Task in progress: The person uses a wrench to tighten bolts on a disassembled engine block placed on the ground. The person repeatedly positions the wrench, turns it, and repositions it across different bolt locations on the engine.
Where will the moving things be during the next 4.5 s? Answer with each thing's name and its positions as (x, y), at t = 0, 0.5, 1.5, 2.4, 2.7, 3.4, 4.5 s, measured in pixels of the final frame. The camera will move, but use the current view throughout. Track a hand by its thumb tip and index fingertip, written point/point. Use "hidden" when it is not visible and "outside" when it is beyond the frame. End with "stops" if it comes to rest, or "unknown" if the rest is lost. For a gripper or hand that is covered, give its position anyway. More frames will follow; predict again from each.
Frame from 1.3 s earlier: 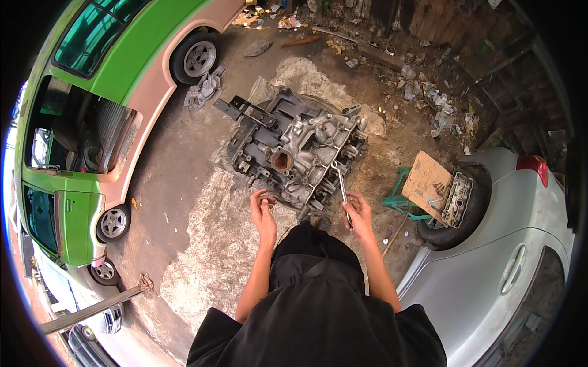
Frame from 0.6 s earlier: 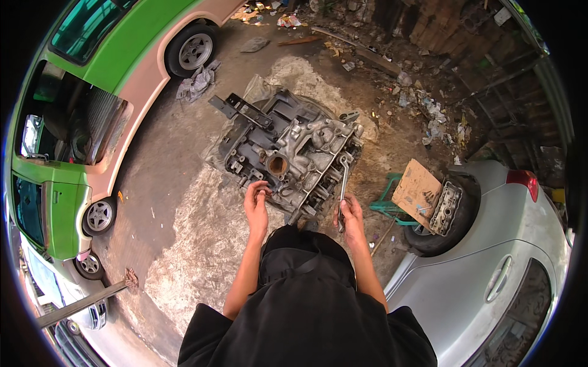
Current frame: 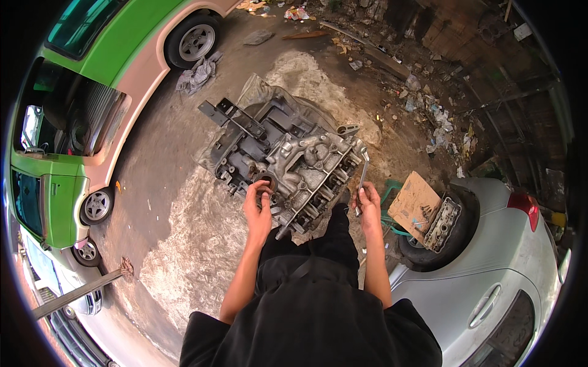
silver offset ring wrench: (362, 178) (367, 131) (376, 148) (363, 141) (366, 142) (363, 142) (358, 161)
left hand: (264, 193)/(267, 183) (291, 187)/(285, 174) (340, 178)/(330, 160) (347, 179)/(335, 164) (343, 174)/(332, 160) (342, 167)/(330, 154) (336, 165)/(332, 153)
right hand: (360, 187)/(357, 187) (375, 137)/(371, 141) (387, 152)/(379, 149) (377, 144)/(375, 144) (377, 145)/(377, 146) (378, 143)/(378, 142) (368, 175)/(365, 166)

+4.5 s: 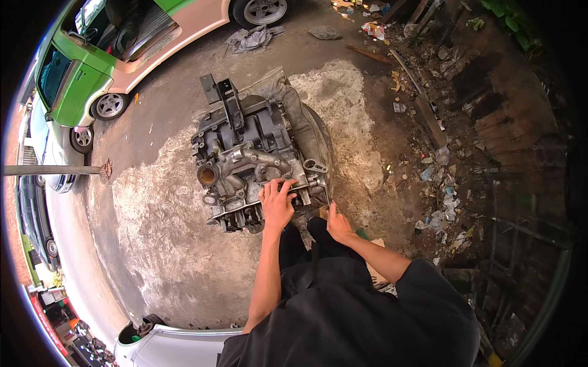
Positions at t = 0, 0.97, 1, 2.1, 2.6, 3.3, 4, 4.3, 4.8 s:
silver offset ring wrench: (327, 199) (346, 201) (345, 204) (329, 203) (329, 200) (327, 199) (327, 199) (321, 199) (328, 202)
left hand: (292, 192)/(294, 180) (289, 194)/(293, 181) (289, 195)/(293, 182) (297, 206)/(288, 179) stops
right hand: (327, 218)/(331, 207) (336, 211)/(335, 207) (335, 215)/(335, 210) (337, 210)/(338, 207) (338, 207)/(339, 204) (334, 222)/(333, 208) (334, 222)/(332, 204) stops

